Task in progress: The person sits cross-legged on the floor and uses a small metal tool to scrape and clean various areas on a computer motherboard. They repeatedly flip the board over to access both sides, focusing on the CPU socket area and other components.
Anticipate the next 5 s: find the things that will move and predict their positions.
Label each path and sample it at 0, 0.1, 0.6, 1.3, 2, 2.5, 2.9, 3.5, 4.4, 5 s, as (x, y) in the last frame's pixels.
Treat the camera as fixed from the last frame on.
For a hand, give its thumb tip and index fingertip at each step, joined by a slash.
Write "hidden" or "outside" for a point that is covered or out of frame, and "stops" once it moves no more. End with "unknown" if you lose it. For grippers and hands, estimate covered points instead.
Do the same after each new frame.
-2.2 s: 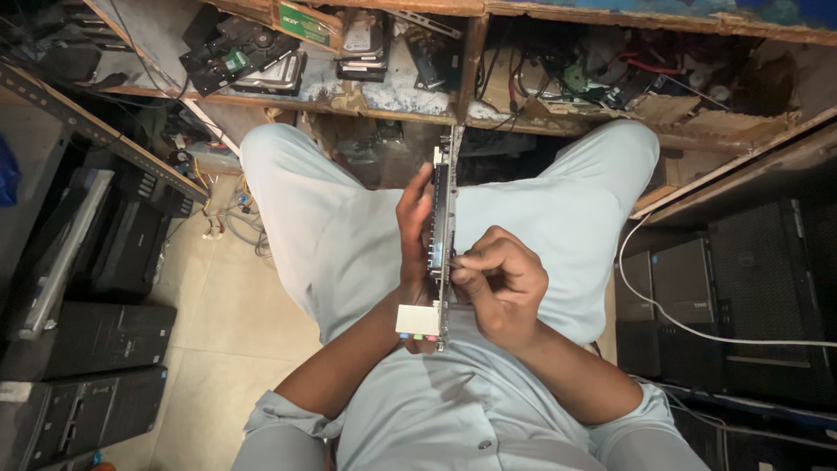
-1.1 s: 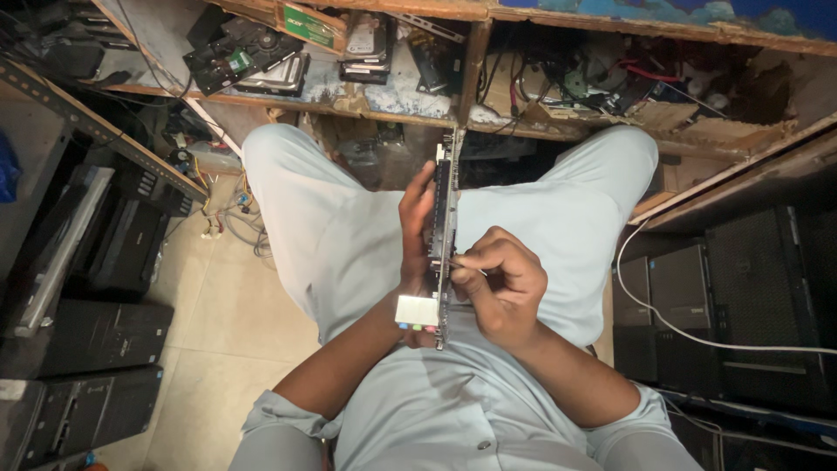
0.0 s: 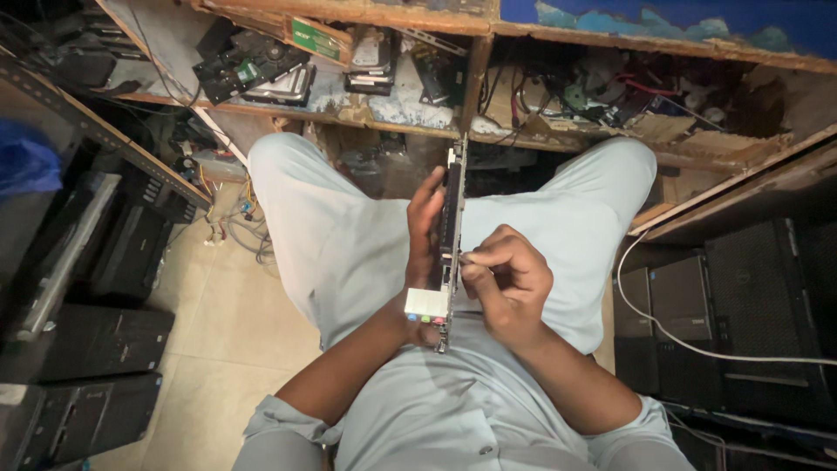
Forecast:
black computer motherboard: (451, 246) (444, 248) (425, 235) (490, 198) (491, 264) (479, 283) (468, 216) (490, 222) (471, 221) (474, 238)
thin metal tweezers: (472, 263) (479, 249) (531, 210) (586, 213) (559, 192) (490, 202) (601, 213) (588, 202) (530, 214) (491, 222)
left hand: (461, 280)/(437, 190) (460, 267)/(428, 185) (423, 274)/(411, 167) (469, 239)/(423, 151) (455, 250)/(392, 178) (456, 292)/(423, 234) (432, 215)/(384, 196) (449, 248)/(446, 220) (415, 219)/(423, 211) (425, 209)/(436, 207)
right hand: (467, 263)/(471, 262) (487, 260)/(481, 248) (516, 224)/(495, 204) (578, 203)/(547, 204) (573, 185)/(547, 188) (480, 202)/(455, 218) (611, 205)/(584, 172) (557, 185)/(548, 169) (543, 196)/(555, 189) (477, 230)/(506, 213)

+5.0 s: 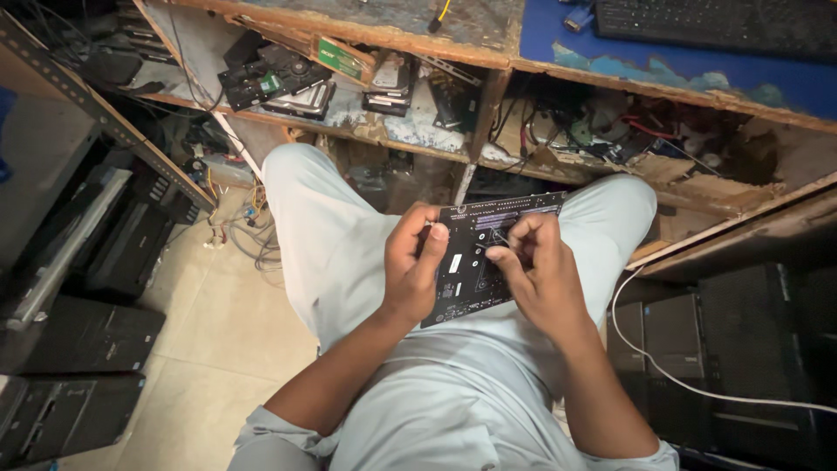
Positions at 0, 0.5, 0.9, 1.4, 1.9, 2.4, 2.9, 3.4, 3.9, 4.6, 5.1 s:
thin metal tweezers: (505, 243) (486, 242) stops
left hand: (444, 225)/(453, 225) (449, 224)/(460, 225) (452, 227)/(461, 228) (457, 231)/(464, 233) (461, 232)/(467, 235) (458, 232)/(465, 233) (462, 234)/(469, 235) stops
right hand: (490, 250)/(520, 235) (486, 251)/(491, 235) (488, 245)/(493, 230) (490, 248)/(496, 237) (487, 248)/(496, 238) (484, 247)/(492, 240) (484, 249)/(494, 241) stops

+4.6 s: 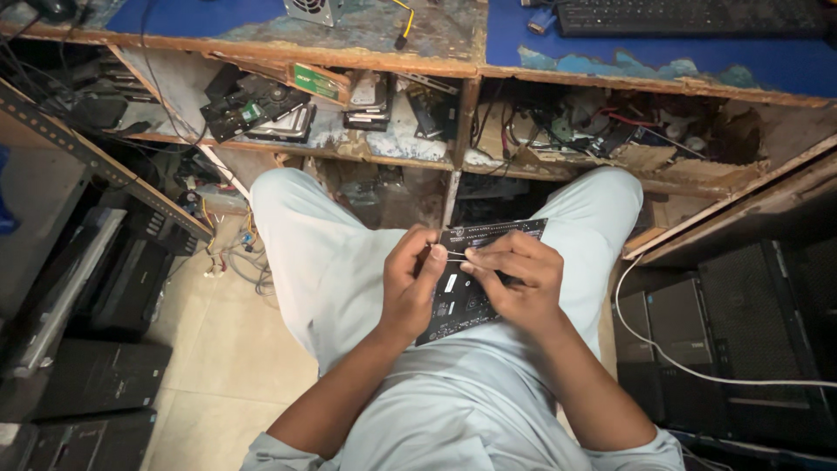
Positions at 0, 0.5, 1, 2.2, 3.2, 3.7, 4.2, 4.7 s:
black computer motherboard: (473, 280) (474, 280) (477, 282) (445, 216) (462, 221) (440, 201) (480, 218) (457, 226)
thin metal tweezers: (466, 258) (468, 257) (467, 260) hidden hidden hidden (584, 235) hidden
left hand: (443, 247)/(449, 249) (446, 250)/(452, 250) (446, 249)/(453, 251) (335, 239)/(363, 217) (410, 256)/(422, 241) (398, 216)/(394, 216) (418, 234)/(428, 224) (379, 226)/(418, 218)
right hand: (468, 265)/(473, 255) (472, 262)/(477, 256) (471, 261)/(474, 253) (512, 232)/(521, 214) (506, 246)/(551, 218) (731, 282)/(696, 269) (546, 219)/(539, 206) (580, 200)/(609, 179)

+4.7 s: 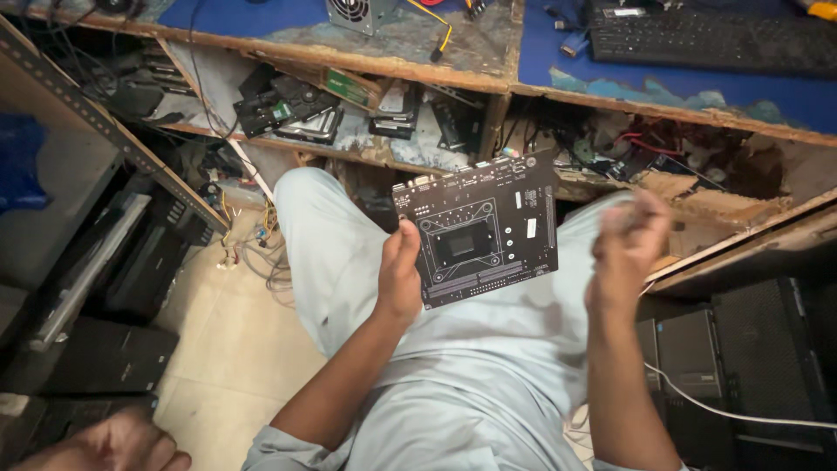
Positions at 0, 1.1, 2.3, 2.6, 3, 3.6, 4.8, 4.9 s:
black computer motherboard: (480, 230) (471, 228) (507, 230) (541, 278) (541, 272) (542, 268) (492, 246) (492, 249)
thin metal tweezers: hidden (508, 282) hidden hidden (660, 269) (658, 263) (506, 234) (510, 234)
left hand: (405, 224)/(442, 220) (407, 218)/(440, 214) (457, 268)/(468, 248) (518, 323)/(532, 301) (527, 325)/(535, 312) (529, 321)/(554, 302) (464, 264)/(471, 246) (464, 264)/(471, 247)
right hand: (605, 213)/(636, 194) (509, 281)/(498, 270) (600, 235)/(567, 245) (657, 262)/(596, 227) (652, 264)/(598, 224) (653, 268)/(608, 235) (514, 245)/(514, 225) (524, 246)/(515, 228)

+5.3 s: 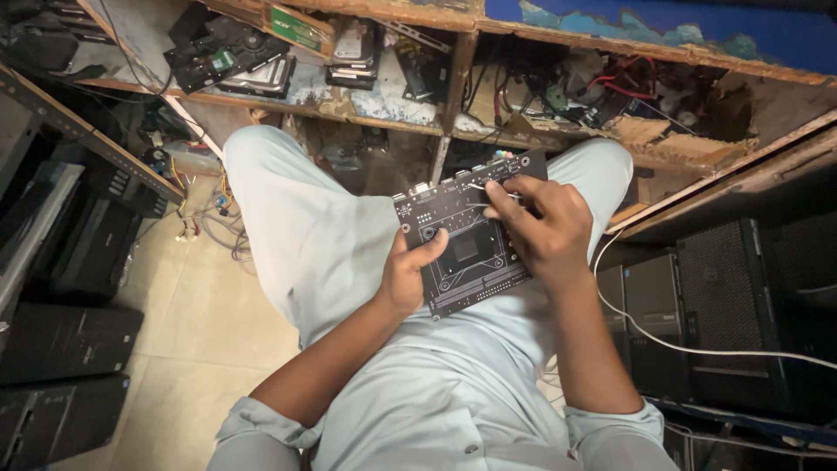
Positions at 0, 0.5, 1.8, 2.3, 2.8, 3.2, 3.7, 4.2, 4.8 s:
thin metal tweezers: (487, 198) (495, 205) (489, 205) (481, 210) (483, 213) (472, 214) (474, 215) (466, 220) (466, 222)
right hand: (499, 211)/(488, 186) (506, 211)/(500, 198) (512, 218)/(500, 201) (504, 223)/(489, 205) (500, 217)/(491, 206) (491, 224)/(480, 210) (489, 217)/(484, 211) (485, 228)/(473, 215) (482, 223)/(475, 216)

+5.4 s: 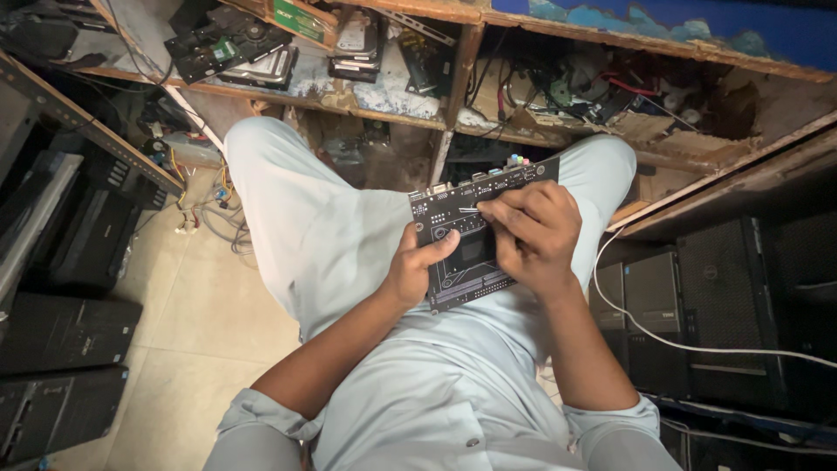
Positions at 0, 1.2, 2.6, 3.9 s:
black computer motherboard: (485, 234) (498, 222) (512, 214) (458, 192)
thin metal tweezers: (476, 209) hidden hidden (506, 203)
left hand: (452, 233)/(461, 226) (457, 272)/(478, 225) (471, 253)/(494, 229) (403, 206)/(440, 191)
right hand: (494, 214)/(486, 205) (583, 180)/(568, 173) (652, 224)/(573, 177) (533, 216)/(513, 196)

